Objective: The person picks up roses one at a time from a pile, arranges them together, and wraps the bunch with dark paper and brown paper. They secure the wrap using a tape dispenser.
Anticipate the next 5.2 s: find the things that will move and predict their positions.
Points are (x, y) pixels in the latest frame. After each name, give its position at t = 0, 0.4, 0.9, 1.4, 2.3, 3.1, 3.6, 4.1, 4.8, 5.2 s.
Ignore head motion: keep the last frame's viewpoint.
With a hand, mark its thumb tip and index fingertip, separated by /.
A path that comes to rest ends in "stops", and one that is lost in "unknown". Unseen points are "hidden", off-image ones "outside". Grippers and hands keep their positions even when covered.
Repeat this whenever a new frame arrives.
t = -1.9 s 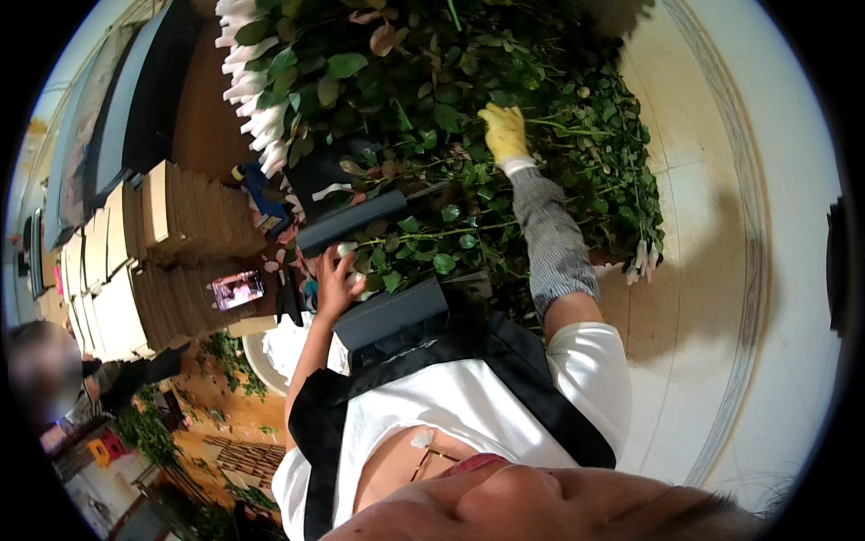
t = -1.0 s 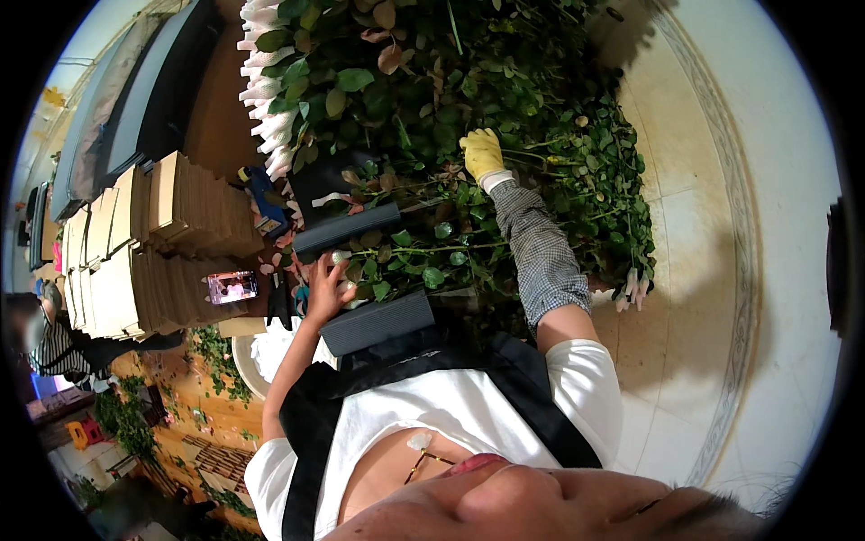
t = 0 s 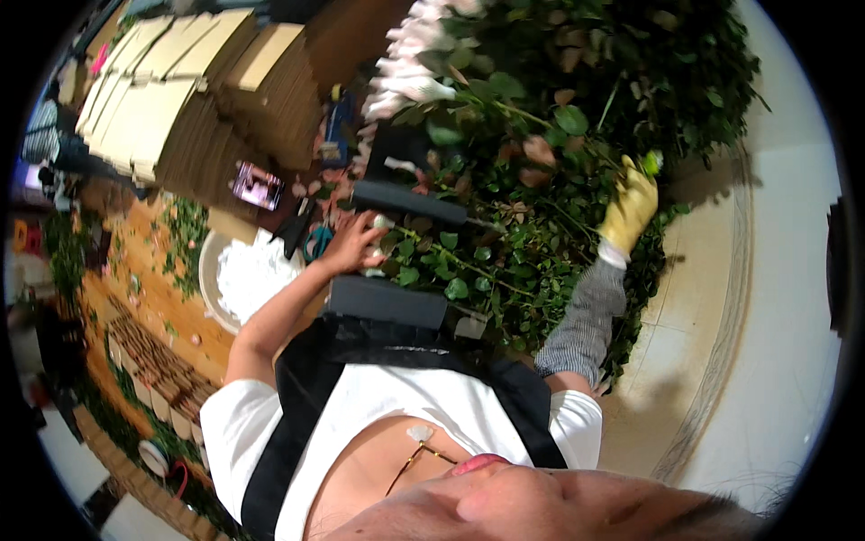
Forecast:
pink rose with leafy stem: (514, 115) (455, 240) (448, 245) (401, 226) (405, 229) (405, 222) (413, 225) stops
white mesh bud sleeve: (416, 89) (388, 217) (396, 222) (369, 214) (380, 224) (379, 215) stops
left hand: (381, 257)/(384, 230) (387, 261)/(387, 234) (388, 263)/(386, 237) (389, 262)/(388, 233) (400, 231)/(394, 218) (391, 253)/(384, 220) (352, 252)/(348, 246) (364, 264)/(361, 272) (369, 252)/(364, 255) (381, 239)/(370, 241)
right hand: (620, 174)/(623, 161) (537, 294)/(535, 275) (524, 293)/(536, 272) (396, 229)/(386, 210) (407, 239)/(418, 226) (405, 236)/(409, 220) (373, 275)/(358, 244) (402, 278)/(405, 279) (403, 262)/(407, 264) (400, 257)/(413, 250)

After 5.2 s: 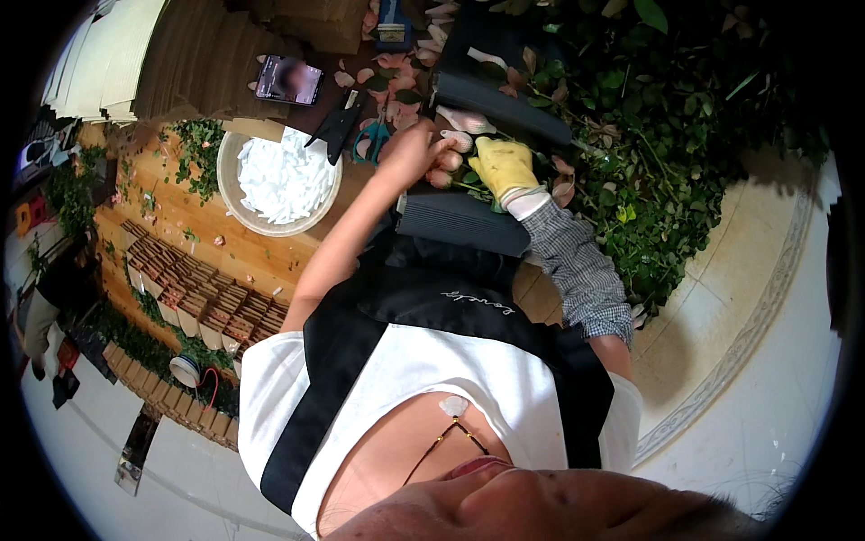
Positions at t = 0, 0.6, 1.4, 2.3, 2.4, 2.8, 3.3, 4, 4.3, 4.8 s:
pink rose with leafy stem: (449, 160) (449, 160) (449, 160) (449, 160) (449, 160) (455, 163) (457, 163) (479, 168) (479, 170) (471, 166)
white mesh bud sleeve: (465, 120) (465, 120) (393, 113) (272, 194) hidden hidden hidden hidden hidden hidden
white mesh bud sleeve: (456, 141) (392, 117) (398, 136) (281, 223) hidden hidden hidden hidden hidden hidden
left hand: (450, 140)/(434, 140) (374, 123)/(377, 127) (392, 110)/(400, 111) (268, 211)/(260, 217) (274, 207)/(255, 211) (428, 156)/(427, 154) (424, 163)/(427, 155) (447, 178)/(462, 161) (451, 180)/(464, 166) (466, 173)/(464, 162)
right hand: (471, 163)/(486, 156) (475, 157)/(483, 150) (490, 141)/(502, 143) (498, 154)/(499, 139) (482, 166)/(483, 147) (468, 175)/(478, 169) (467, 173)/(481, 170) (479, 175)/(487, 172) (480, 175)/(485, 171) (482, 175)/(492, 173)

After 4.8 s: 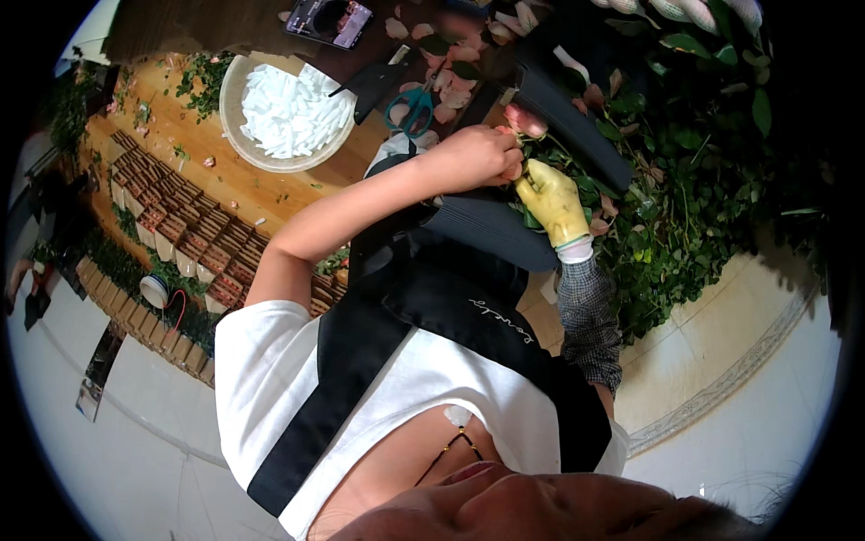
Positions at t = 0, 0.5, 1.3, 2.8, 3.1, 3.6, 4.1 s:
left hand: (505, 173)/(508, 162) (500, 165)/(499, 157) (337, 189)/(323, 187) (338, 115)/(342, 109) (351, 109)/(356, 103) (395, 103)/(399, 94) (387, 113)/(393, 106)
right hand: (520, 179)/(531, 179) (515, 166)/(527, 165) (500, 161)/(508, 159) (687, 184)/(694, 178) (703, 211)/(699, 209) (753, 160)/(767, 152) (755, 136)/(758, 126)

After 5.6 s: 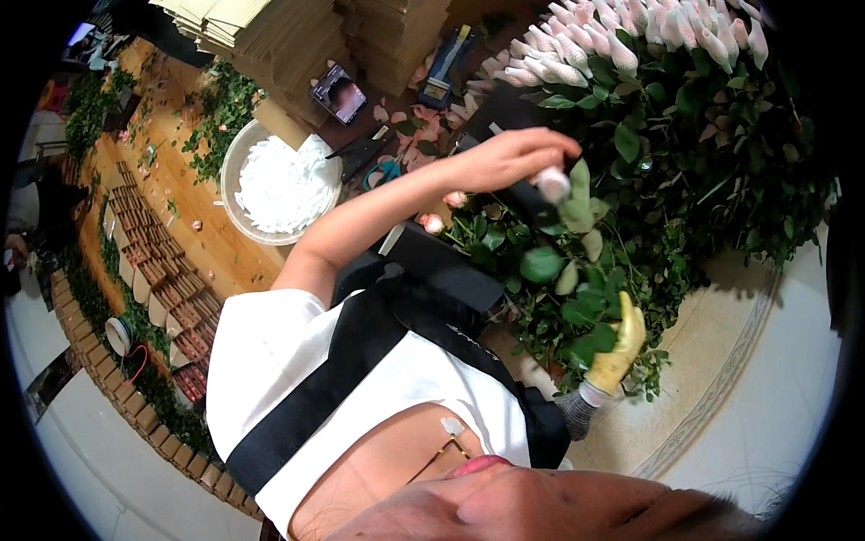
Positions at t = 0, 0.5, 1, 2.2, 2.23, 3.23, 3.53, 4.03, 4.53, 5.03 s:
pink rose with leafy stem: (581, 257) (498, 247) (516, 265) (529, 230) stops
white mesh bud sleeve: (551, 184) (409, 174) hidden hidden hidden hidden hidden hidden hidden hidden
left hand: (557, 161)/(572, 158) (370, 147)/(379, 156) (485, 241)/(497, 191) (413, 198)/(414, 195) (417, 199)/(418, 195) (432, 223)/(433, 215) (451, 244)/(443, 239) (456, 244)/(446, 241) (459, 240)/(449, 225) (448, 211)/(444, 195)
right hand: (612, 320)/(625, 294) (562, 300)/(560, 276) (562, 310)/(564, 283) (530, 283)/(541, 254) (515, 271)/(524, 245) (438, 230)/(447, 220) (466, 210)/(470, 207) (456, 209)/(467, 209) (463, 217)/(467, 202) (463, 209)/(472, 204)

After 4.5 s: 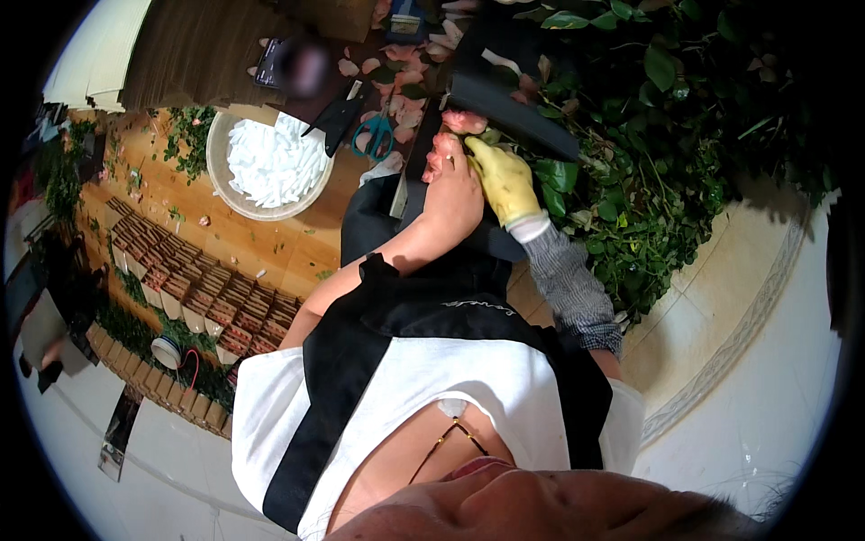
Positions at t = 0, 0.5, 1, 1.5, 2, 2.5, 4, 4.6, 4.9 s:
pink rose with leafy stem: (495, 133) (487, 135) (472, 129) (468, 128) (478, 129) stops
dark paper sheet: (508, 43) (508, 43) (508, 43) (508, 43) (508, 43) (508, 43) (549, 151) (532, 194) (539, 93)
left hand: (473, 187)/(459, 171) (454, 158)/(446, 140) (456, 140)/(445, 119) (451, 131)/(444, 119) (463, 175)/(458, 160) (470, 181)/(464, 157) (478, 177)/(469, 155) (481, 166)/(475, 132) (471, 177)/(459, 160)
right hand: (473, 160)/(474, 142) (471, 151)/(480, 142) (474, 147)/(480, 122) (459, 152)/(464, 121) (476, 147)/(476, 135) (569, 135)/(581, 112) (664, 215)/(649, 175) (643, 247)/(600, 198) (631, 148)/(629, 101)

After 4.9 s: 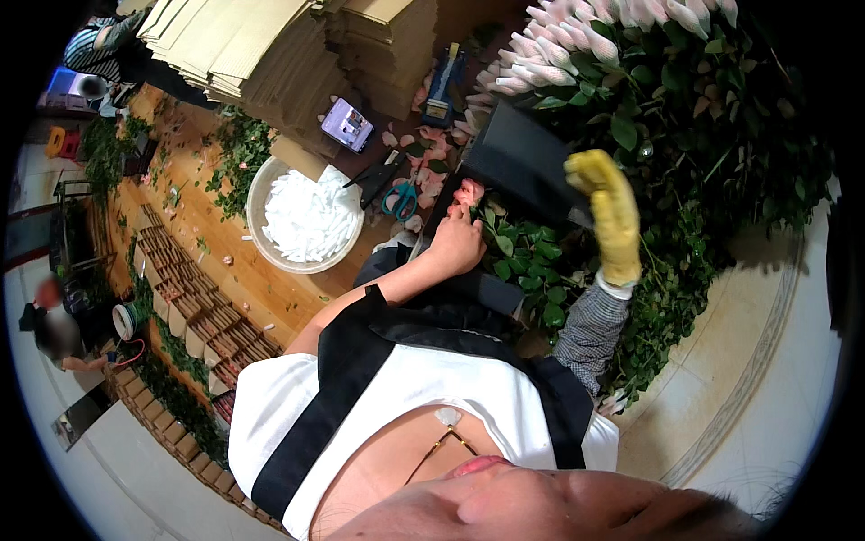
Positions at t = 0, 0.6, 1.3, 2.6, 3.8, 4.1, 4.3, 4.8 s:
dark paper sheet: (530, 160) (572, 173) (470, 269) (468, 269) (463, 291) (462, 271) (467, 268) (477, 272)
left hand: (478, 243)/(470, 228) (478, 242)/(470, 227) (383, 73)/(388, 56) (420, 10)/outside (464, 219)/(449, 210) (472, 310)/(476, 293) (473, 310)/(462, 304) (462, 238)/(458, 235)
right hand: (598, 192)/(595, 157) (624, 211)/(604, 185) (475, 241)/(476, 207) (477, 239)/(477, 204) (468, 247)/(482, 202) (465, 248)/(479, 202) (466, 246)/(481, 202) (489, 231)/(491, 204)

